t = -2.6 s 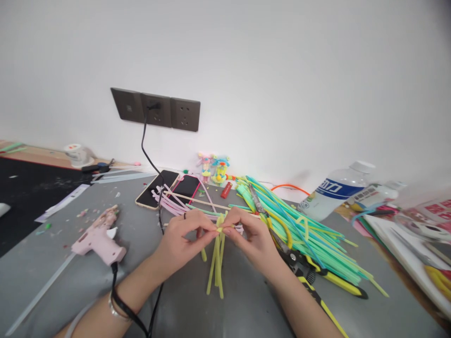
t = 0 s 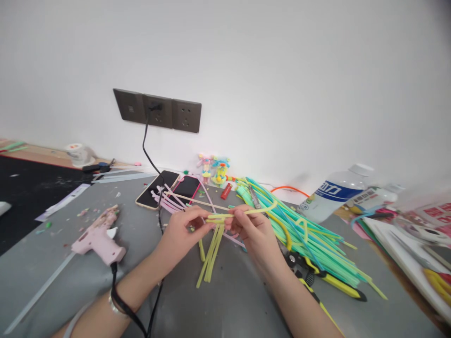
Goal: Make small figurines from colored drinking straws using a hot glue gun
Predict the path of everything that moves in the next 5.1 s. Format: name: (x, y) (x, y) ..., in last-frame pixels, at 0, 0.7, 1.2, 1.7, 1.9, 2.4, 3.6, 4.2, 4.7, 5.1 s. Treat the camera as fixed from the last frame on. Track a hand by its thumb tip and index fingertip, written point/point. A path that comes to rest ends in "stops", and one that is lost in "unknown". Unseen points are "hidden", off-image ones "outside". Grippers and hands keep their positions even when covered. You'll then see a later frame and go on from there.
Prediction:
yellow-green straw: (245, 213) (245, 216) (248, 217) (251, 220) (251, 221) (249, 221) (254, 246) (252, 226) (247, 230) (248, 234)
left hand: (213, 223)/(215, 222) (212, 222)/(214, 220) (210, 222)/(214, 222) (212, 223)/(216, 225) (211, 224)/(217, 226) (214, 226)/(217, 222) (212, 227)/(217, 228) (205, 221)/(208, 227) (217, 227)/(215, 237) (220, 226)/(213, 236)
right hand: (235, 209)/(229, 214) (224, 216)/(227, 220) (223, 219)/(224, 219) (223, 218)/(222, 223) (225, 218)/(221, 223) (227, 219)/(224, 224) (231, 223)/(229, 231) (230, 218)/(226, 221) (219, 226)/(215, 229) (221, 226)/(220, 232)

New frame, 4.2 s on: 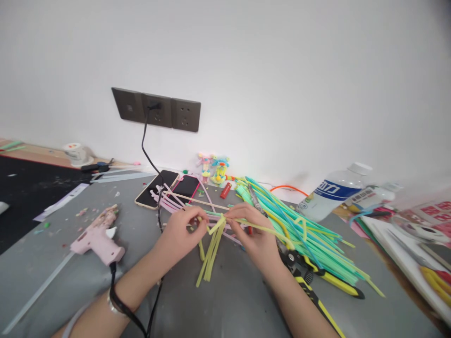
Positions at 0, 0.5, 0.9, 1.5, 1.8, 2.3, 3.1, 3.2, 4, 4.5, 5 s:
small yellow-green straw figurine piece: (220, 223) (215, 225) (216, 225) (210, 221) (211, 221) (214, 222) (220, 225) (221, 226) (220, 234) stops
yellow-green straw: (252, 225) (247, 229) (248, 233) (225, 245) (229, 243) (240, 241) (248, 225) (246, 219) (233, 213) (231, 211) (231, 215)
left hand: (205, 220)/(208, 227) (217, 227)/(215, 236) (219, 225)/(213, 235) (213, 214)/(208, 223) (213, 213)/(209, 225) (217, 217)/(213, 226) (218, 227)/(217, 229) (223, 230)/(219, 230) (225, 239)/(218, 245) (225, 234)/(219, 244) (226, 238)/(217, 246)
right hand: (229, 217)/(225, 220) (218, 225)/(215, 228) (221, 226)/(219, 231) (212, 231)/(210, 225) (216, 228)/(213, 221) (220, 225)/(216, 222) (224, 222)/(223, 227) (228, 219)/(229, 227) (220, 224)/(222, 234) (220, 226)/(224, 235) (219, 226)/(220, 233)

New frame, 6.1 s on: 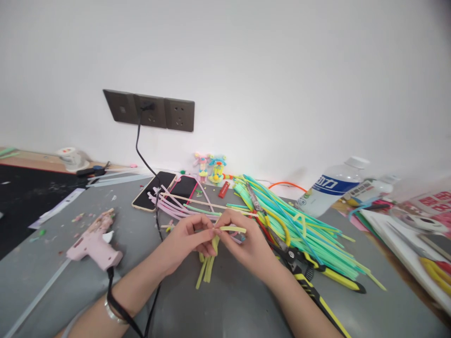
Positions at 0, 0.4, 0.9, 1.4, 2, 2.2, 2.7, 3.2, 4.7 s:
yellow-green straw: (231, 229) (229, 233) (227, 224) (226, 226) (224, 236) (218, 241) (218, 245) (217, 237) (216, 225)
left hand: (220, 230)/(211, 235) (217, 224)/(210, 229) (217, 224)/(212, 224) (214, 225)/(212, 221) (218, 233)/(210, 221) (217, 230)/(208, 219) (219, 233)/(207, 228) (217, 227)/(214, 225) (212, 227)/(210, 224)
right hand: (217, 229)/(217, 234) (218, 229)/(213, 234) (219, 223)/(212, 224) (215, 225)/(210, 227) (218, 224)/(215, 224) (214, 229)/(212, 230) (217, 226)/(219, 235) (216, 225)/(217, 230) (222, 224)/(218, 228)

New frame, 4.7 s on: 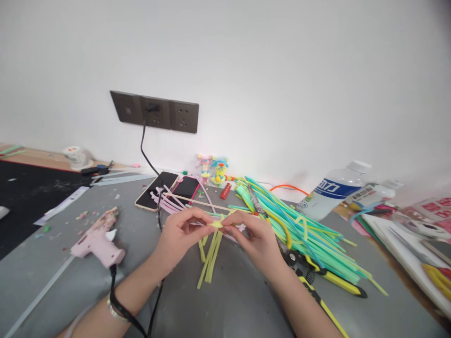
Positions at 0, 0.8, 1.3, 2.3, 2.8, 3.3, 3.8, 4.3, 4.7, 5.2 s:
small yellow-green straw figurine piece: (217, 225) (216, 225) (219, 225) (219, 224) (219, 224) (218, 223) (219, 224) (218, 226) (219, 230) (226, 251)
yellow-green straw: (218, 225) (218, 225) (221, 223) (230, 221) (230, 220) (227, 221) (226, 220) (225, 224) hidden hidden
left hand: (215, 227)/(213, 224) (212, 226)/(210, 230) (211, 227)/(216, 234) (213, 227)/(219, 227) (214, 225)/(216, 228) (213, 225)/(212, 231) (215, 227)/(218, 230) (218, 229)/(219, 231) (217, 230)/(219, 236) (228, 252)/(224, 256)
right hand: (225, 225)/(220, 228) (219, 227)/(220, 228) (225, 221)/(225, 227) (222, 221)/(228, 222) (225, 220)/(232, 214) (222, 220)/(224, 222) (223, 219)/(224, 222) (218, 225)/(219, 230) (222, 224)/(224, 230) (222, 248)/(225, 245)

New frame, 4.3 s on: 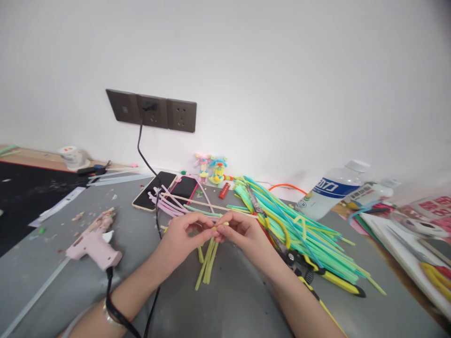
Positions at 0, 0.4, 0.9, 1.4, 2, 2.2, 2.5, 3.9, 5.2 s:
small yellow-green straw figurine piece: (216, 226) (218, 231) (224, 252) (226, 267) (222, 257) (221, 256) (220, 253) (215, 226) (215, 229)
left hand: (217, 229)/(217, 232) (216, 231)/(217, 236) (226, 253)/(222, 257) (229, 274)/(216, 261) (223, 262)/(201, 266) (223, 259)/(203, 265) (223, 258)/(207, 263) (214, 227)/(215, 227) (220, 228)/(215, 238)
right hand: (216, 225)/(217, 230) (220, 225)/(222, 231) (220, 249)/(223, 246) (223, 272)/(223, 263) (219, 262)/(222, 272) (218, 262)/(222, 266) (217, 260)/(223, 256) (213, 226)/(219, 230) (217, 231)/(215, 232)

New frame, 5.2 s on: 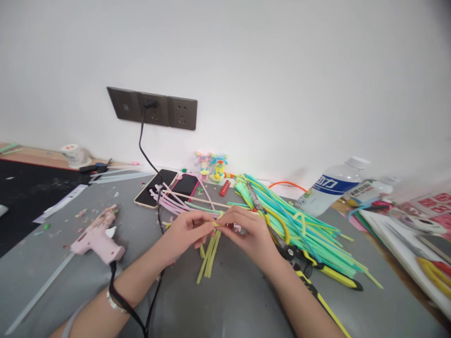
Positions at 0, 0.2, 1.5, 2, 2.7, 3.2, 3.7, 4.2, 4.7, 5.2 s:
small yellow-green straw figurine piece: (216, 224) (215, 225) (217, 222) (217, 227) (216, 223) (216, 220) (215, 221) (210, 218) (210, 213) (217, 220)
yellow-green straw: (211, 253) (211, 253) (211, 253) (211, 253) (211, 253) (211, 253) (211, 253) (211, 253) (212, 238) (224, 192)
left hand: (221, 223)/(216, 233) (219, 225)/(213, 236) (209, 220)/(212, 221) (211, 224)/(215, 228) (211, 222)/(212, 228) (216, 222)/(213, 219) (213, 220)/(214, 230) (207, 215)/(208, 224) (205, 212)/(208, 216) (213, 220)/(218, 219)
right hand: (218, 226)/(215, 227) (217, 227)/(213, 229) (220, 220)/(219, 225) (218, 223)/(216, 226) (218, 221)/(219, 227) (220, 219)/(220, 225) (217, 221)/(216, 227) (216, 229)/(209, 229) (223, 220)/(218, 222) (235, 203)/(227, 202)

